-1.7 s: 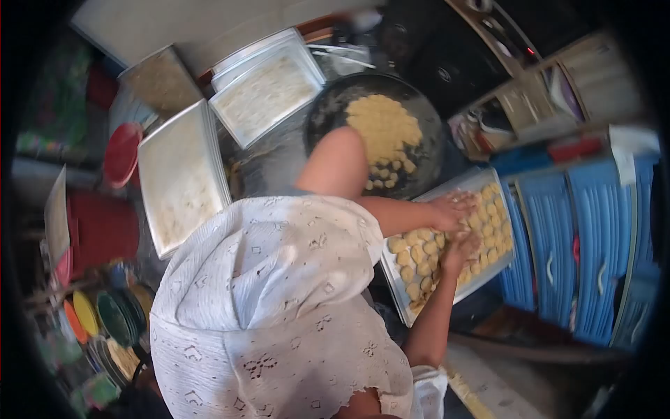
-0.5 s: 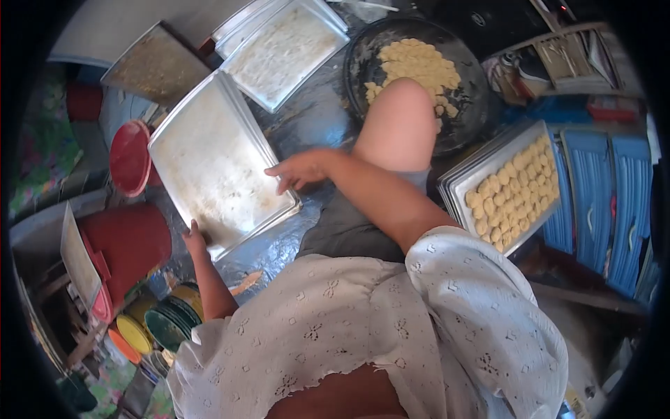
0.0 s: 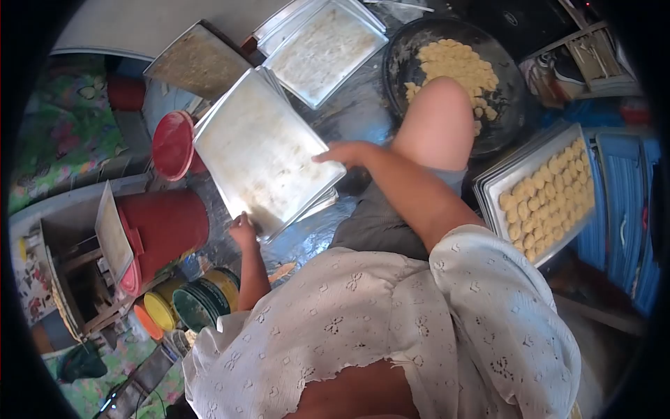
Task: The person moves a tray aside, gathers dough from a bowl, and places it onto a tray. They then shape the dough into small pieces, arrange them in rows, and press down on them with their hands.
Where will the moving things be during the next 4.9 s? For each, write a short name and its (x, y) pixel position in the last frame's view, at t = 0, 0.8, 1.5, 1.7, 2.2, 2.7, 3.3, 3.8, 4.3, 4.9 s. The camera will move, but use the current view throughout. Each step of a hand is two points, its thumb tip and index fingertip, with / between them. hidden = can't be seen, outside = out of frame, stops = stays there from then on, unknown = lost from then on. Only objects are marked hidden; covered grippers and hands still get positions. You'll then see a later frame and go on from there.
metal baking tray: (267, 155) (550, 170) (549, 204) (550, 205) (560, 207) (565, 156) stops
bunch of yellow dough pieces: (444, 74) (444, 74) (444, 74) (444, 74) (444, 74) (444, 74) (444, 74) (437, 98) (429, 113) (428, 124)
left hand: (240, 213)/(241, 217) (469, 141)/(467, 133) (516, 169)/(515, 157) (517, 172)/(516, 159) (575, 199)/(585, 178) (541, 105)/(542, 86) (428, 65)/(423, 71) (439, 75)/(428, 80) (431, 93)/(420, 90) (433, 94)/(422, 99)
right hand: (310, 162)/(318, 161) (536, 258)/(531, 255) (533, 268)/(540, 269) (534, 267)/(541, 271) (609, 216)/(625, 226) (569, 164)/(587, 172) (480, 105)/(484, 111) (450, 79)/(454, 87) (432, 101)/(433, 101) (451, 113)/(448, 131)

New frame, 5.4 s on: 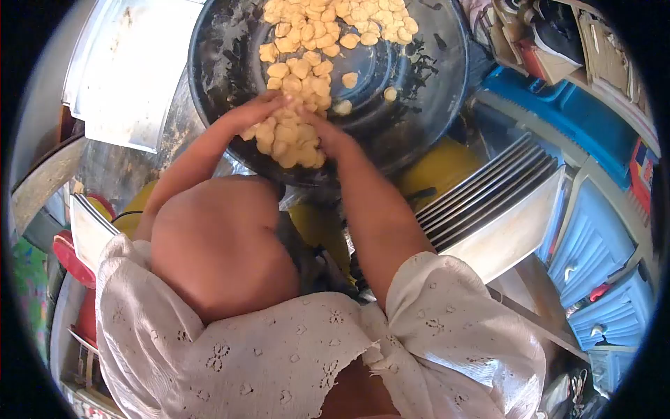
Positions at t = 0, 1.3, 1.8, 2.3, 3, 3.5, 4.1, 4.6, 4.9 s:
bunch of yellow dough pieces: (287, 136) (511, 294) (464, 269) (455, 265) stops
small yellow dough piece: hidden hidden hidden hidden hidden hidden (531, 227) (522, 238) (526, 249)
left hand: (282, 92)/(284, 98) (522, 316)/(545, 274) (474, 278)/(494, 258) (510, 218)/(523, 210) (541, 211)/(554, 207) (545, 214)/(555, 209) (544, 209)/(548, 207) (536, 226)/(547, 224) (539, 226)/(545, 225)
right hand: (304, 108)/(304, 114) (493, 339)/(551, 287) (476, 282)/(508, 267) (524, 246)/(534, 236) (490, 275)/(505, 256) (540, 217)/(549, 207) (540, 231)/(549, 228) (541, 236)/(545, 233) (521, 249)/(528, 244)

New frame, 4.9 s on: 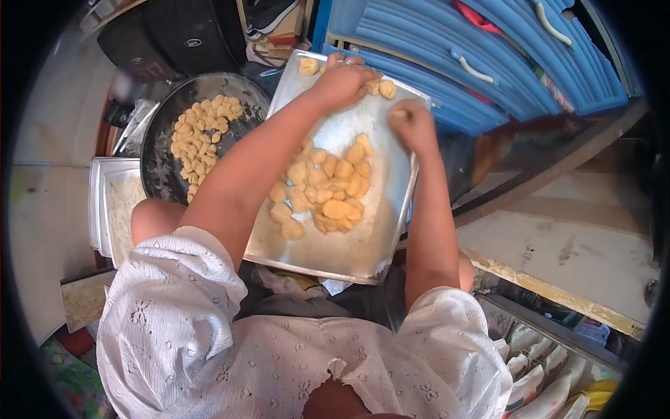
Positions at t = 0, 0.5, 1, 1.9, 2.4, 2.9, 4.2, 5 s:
small yellow dough piece: (399, 114) (409, 99) (410, 100) (412, 101) (412, 101) (409, 101) hidden (404, 97)
left hand: (367, 88)/(375, 82) (376, 92)/(383, 81) (349, 78)/(355, 67) (304, 122)/(305, 116) (312, 106)/(308, 86) (315, 107)/(314, 92) (348, 76)/(353, 64) (313, 77)/(317, 62)
right hand: (387, 119)/(392, 109) (397, 101)/(406, 89) (377, 95)/(377, 75) (327, 100)/(325, 87) (325, 117)/(326, 100) (408, 108)/(418, 95) (386, 100)/(392, 82) (394, 102)/(404, 87)

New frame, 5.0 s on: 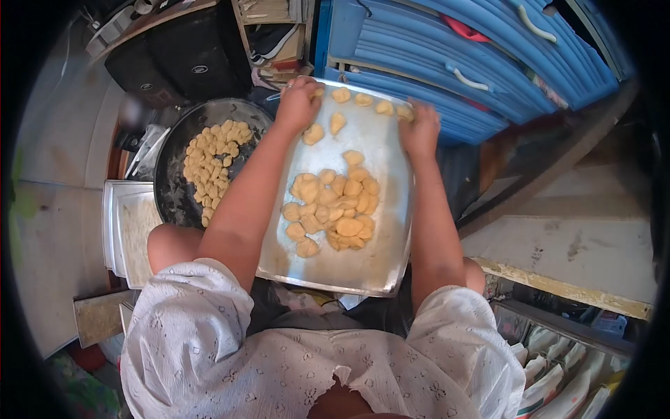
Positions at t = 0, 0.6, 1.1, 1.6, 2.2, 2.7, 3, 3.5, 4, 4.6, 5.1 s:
left hand: (318, 100)/(320, 86) (315, 120)/(318, 104) (334, 115)/(337, 105) (361, 122)/(362, 112) (347, 136)/(341, 124) (282, 202)/(279, 190) (282, 190)/(290, 178) (294, 162)/(297, 150) (312, 128)/(311, 117) (311, 133)/(320, 118) (321, 129)/(328, 116)
right hand: (396, 119)/(404, 103) (340, 138)/(351, 118) (353, 129)/(360, 119) (375, 128)/(381, 116) (401, 137)/(402, 125) (388, 138)/(376, 119) (334, 176)/(331, 156) (336, 136)/(336, 123) (338, 148)/(337, 138) (341, 183)/(340, 172) (368, 153)/(372, 143)

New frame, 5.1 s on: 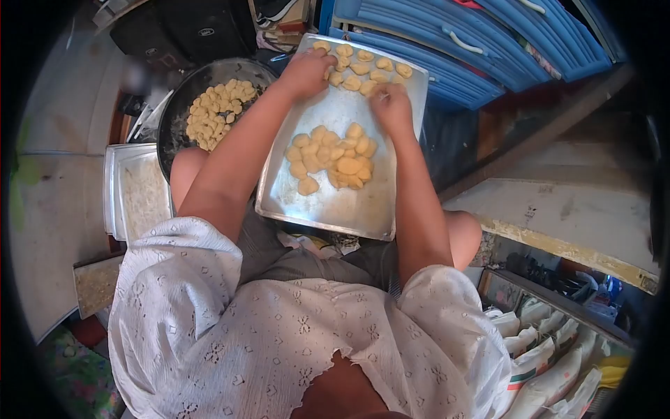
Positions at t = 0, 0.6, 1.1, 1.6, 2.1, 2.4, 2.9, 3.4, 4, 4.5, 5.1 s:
left hand: (325, 79)/(331, 68) (366, 96)/(372, 89) (309, 141)/(311, 133) (317, 102)/(323, 86) (315, 94)/(317, 82) (310, 91)/(316, 80) (332, 104)/(332, 96) (325, 102)/(325, 89) (328, 106)/(339, 98) (342, 125)/(355, 109) (323, 101)/(324, 92)
right hand: (368, 101)/(372, 92) (390, 104)/(396, 95) (339, 146)/(338, 131) (341, 99)/(343, 85) (330, 101)/(329, 92) (330, 139)/(330, 129) (358, 113)/(361, 101) (361, 100)/(367, 93) (361, 137)/(363, 121) (361, 140)/(362, 129) (363, 116)/(374, 107)

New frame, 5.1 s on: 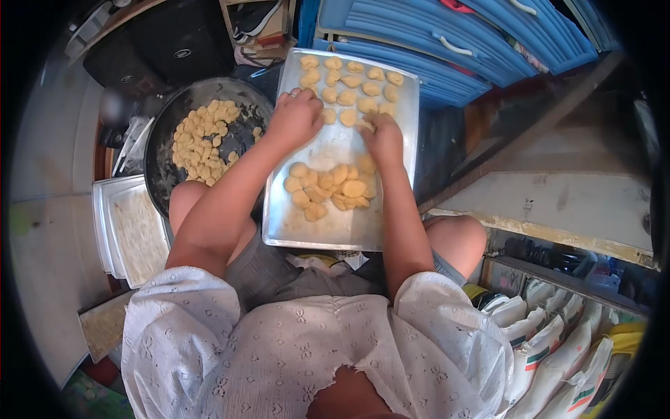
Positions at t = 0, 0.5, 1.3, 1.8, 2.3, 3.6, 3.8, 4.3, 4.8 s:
left hand: (318, 120)/(319, 110) (333, 148)/(334, 141) (312, 129)/(313, 115) (312, 121)/(315, 115) (312, 119)/(318, 116) (325, 135)/(332, 122) (309, 114)/(313, 102) (307, 118)/(303, 106) (310, 120)/(310, 96)
right hand: (360, 131)/(370, 120) (388, 132)/(393, 127) (381, 120)/(395, 108) (378, 118)/(376, 107) (377, 93)/(373, 85) (349, 106)/(353, 92) (347, 111)/(351, 96) (326, 126)/(328, 113) (362, 154)/(363, 140)

